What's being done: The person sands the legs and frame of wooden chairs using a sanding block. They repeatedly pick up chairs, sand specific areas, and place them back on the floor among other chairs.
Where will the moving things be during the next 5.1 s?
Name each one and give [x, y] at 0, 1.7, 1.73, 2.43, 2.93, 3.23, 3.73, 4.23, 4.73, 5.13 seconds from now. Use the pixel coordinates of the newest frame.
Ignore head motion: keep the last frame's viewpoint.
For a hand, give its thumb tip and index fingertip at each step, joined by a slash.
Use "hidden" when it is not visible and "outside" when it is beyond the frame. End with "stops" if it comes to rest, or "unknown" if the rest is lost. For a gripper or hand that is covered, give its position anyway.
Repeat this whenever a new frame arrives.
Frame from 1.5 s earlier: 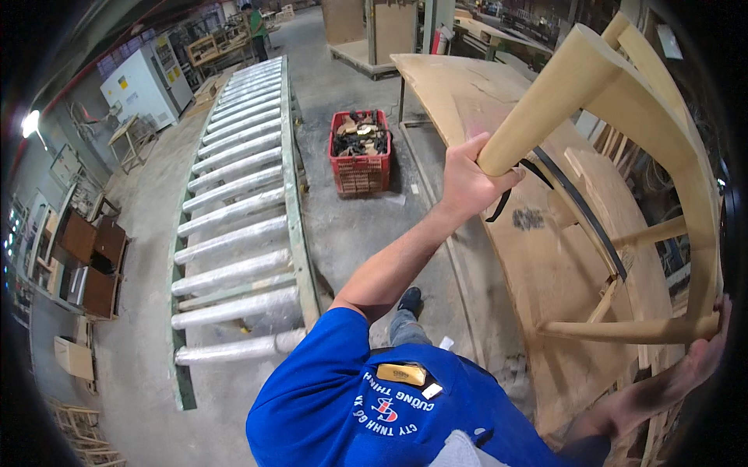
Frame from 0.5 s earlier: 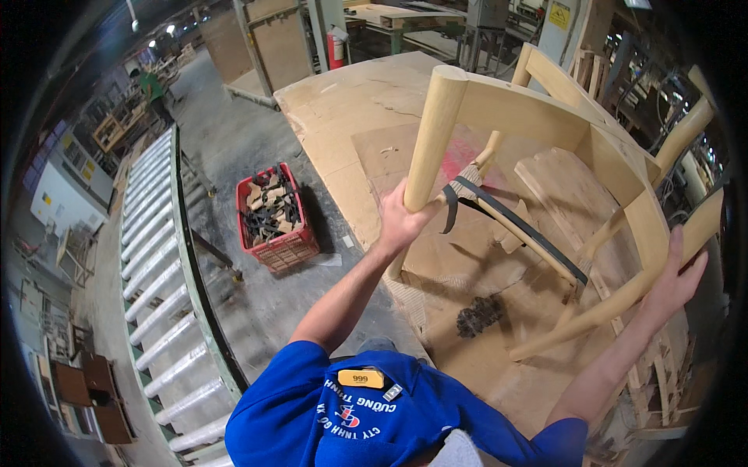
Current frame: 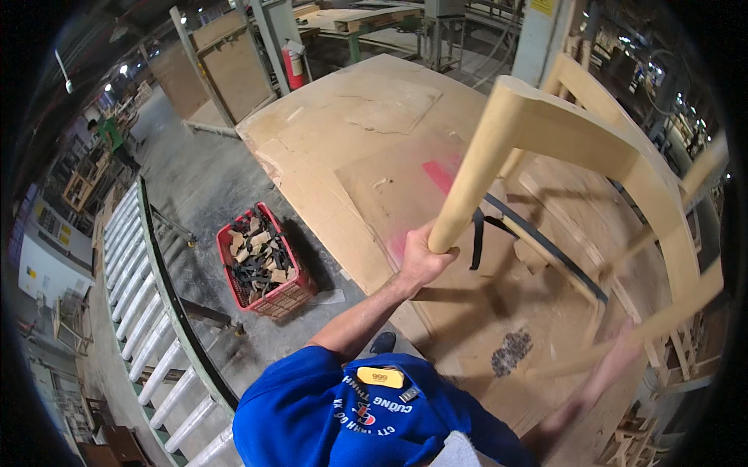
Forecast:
light wooden chair frame: [631, 193] [554, 155] stops
small torn cardboard piece: [531, 255] [522, 249] [522, 249] [524, 250] [524, 250] [527, 250] [529, 265] [456, 324] [370, 298] [265, 254]
left hand: [460, 247]/[453, 233] [507, 242]/[530, 245] [508, 241]/[532, 246] [503, 286]/[497, 301] [435, 227]/[416, 204] [449, 233]/[436, 221] [447, 236]/[434, 224] [431, 268]/[415, 230] [353, 307]/[353, 310] [259, 262]/[264, 268]
right hand: [631, 323]/[627, 327] [606, 326]/[608, 337] [607, 326]/[609, 337] [618, 333]/[617, 329] [510, 274]/[514, 271] [523, 247]/[515, 242] [529, 269]/[525, 268] [459, 336]/[465, 334] [411, 330]/[414, 317] [427, 332]/[429, 323]

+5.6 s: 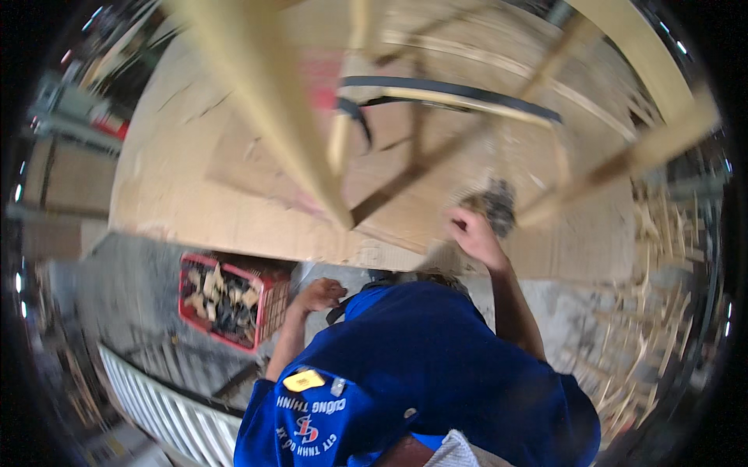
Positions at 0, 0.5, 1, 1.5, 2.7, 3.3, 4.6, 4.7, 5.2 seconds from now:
black ratchet strap with metal buckle: [435, 100] [435, 100] [435, 100] [462, 106] [444, 113] [434, 117] stops
left hand: [339, 292]/[343, 293] [433, 108]/[440, 104] [425, 108]/[450, 101] [430, 101]/[458, 97] [421, 106]/[444, 109] [411, 127]/[410, 122] [438, 143]/[423, 119] stops
right hand: [447, 226]/[448, 218] [479, 197]/[477, 191] [469, 215]/[468, 212] [481, 227]/[479, 222] [478, 234]/[475, 227] [481, 143]/[486, 121] [436, 118]/[455, 97] stops

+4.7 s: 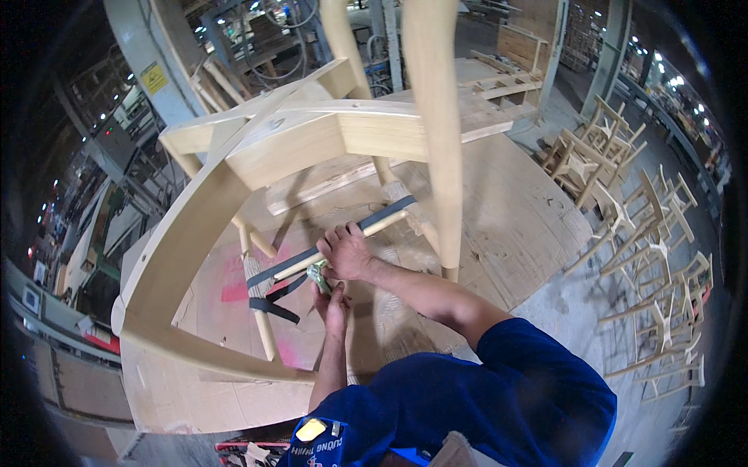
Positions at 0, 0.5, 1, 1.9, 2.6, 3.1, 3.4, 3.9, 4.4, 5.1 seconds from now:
left hand: [341, 286]/[323, 274] [342, 288]/[326, 276] [342, 289]/[328, 273] [340, 286]/[326, 275] [321, 281]/[333, 284] [323, 278]/[337, 285] [321, 278]/[334, 281] [320, 279]/[329, 281] [334, 280]/[323, 274] [341, 285]/[326, 272]

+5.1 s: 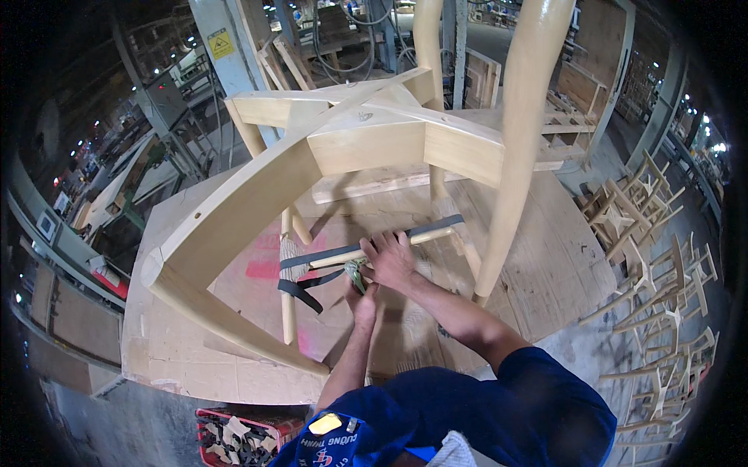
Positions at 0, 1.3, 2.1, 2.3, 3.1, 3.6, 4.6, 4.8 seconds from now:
left hand: [372, 284]/[361, 269] [352, 267]/[370, 271] [355, 264]/[367, 273] [355, 265]/[368, 271] [351, 269]/[359, 279] [349, 268]/[354, 276] [356, 275]/[367, 285] [363, 275]/[372, 282]

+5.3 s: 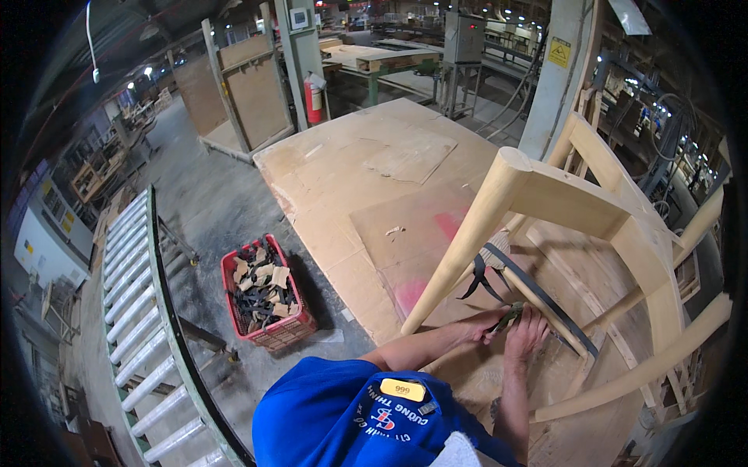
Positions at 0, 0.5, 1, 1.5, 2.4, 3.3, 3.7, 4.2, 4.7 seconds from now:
left hand: [508, 311]/[509, 322] [510, 307]/[505, 322] [506, 312]/[506, 328] [498, 310]/[493, 327] [497, 311]/[493, 308] [507, 346]/[508, 325] [523, 355]/[517, 323] [504, 346]/[512, 321] [507, 334]/[510, 313]
right hand: [521, 314]/[530, 305] [525, 313]/[536, 308] [520, 317]/[530, 316] [514, 323]/[522, 320] [515, 326]/[523, 325] [523, 324]/[528, 326] stops

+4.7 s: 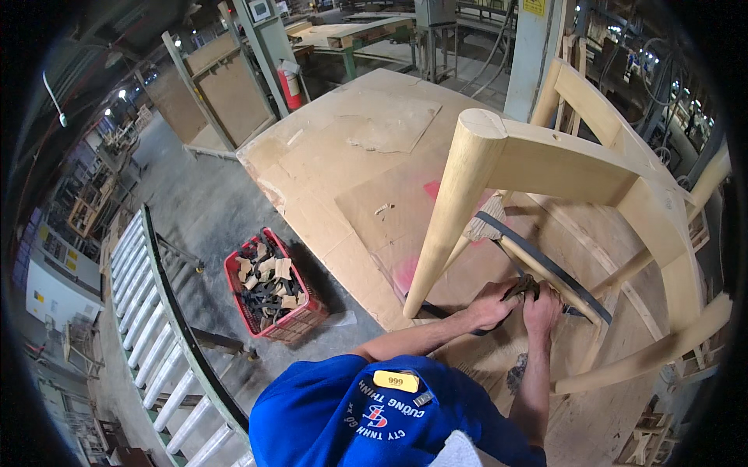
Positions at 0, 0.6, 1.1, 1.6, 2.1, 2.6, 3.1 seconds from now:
black ratchet strap with metal buckle: [525, 286] [520, 292] [524, 283] [516, 287] [518, 289] [508, 335] [501, 340]
left hand: [516, 303]/[517, 280] [519, 306]/[513, 288] [523, 288]/[520, 285] [508, 295]/[512, 297] [504, 291]/[502, 296] [498, 340]/[493, 344] [507, 290]/[499, 300]
right hand: [530, 291]/[538, 290] [526, 293]/[534, 291] [532, 288]/[538, 290] [522, 293]/[531, 292] [522, 295]/[529, 294] [514, 343]/[522, 339] [508, 353]/[516, 351]

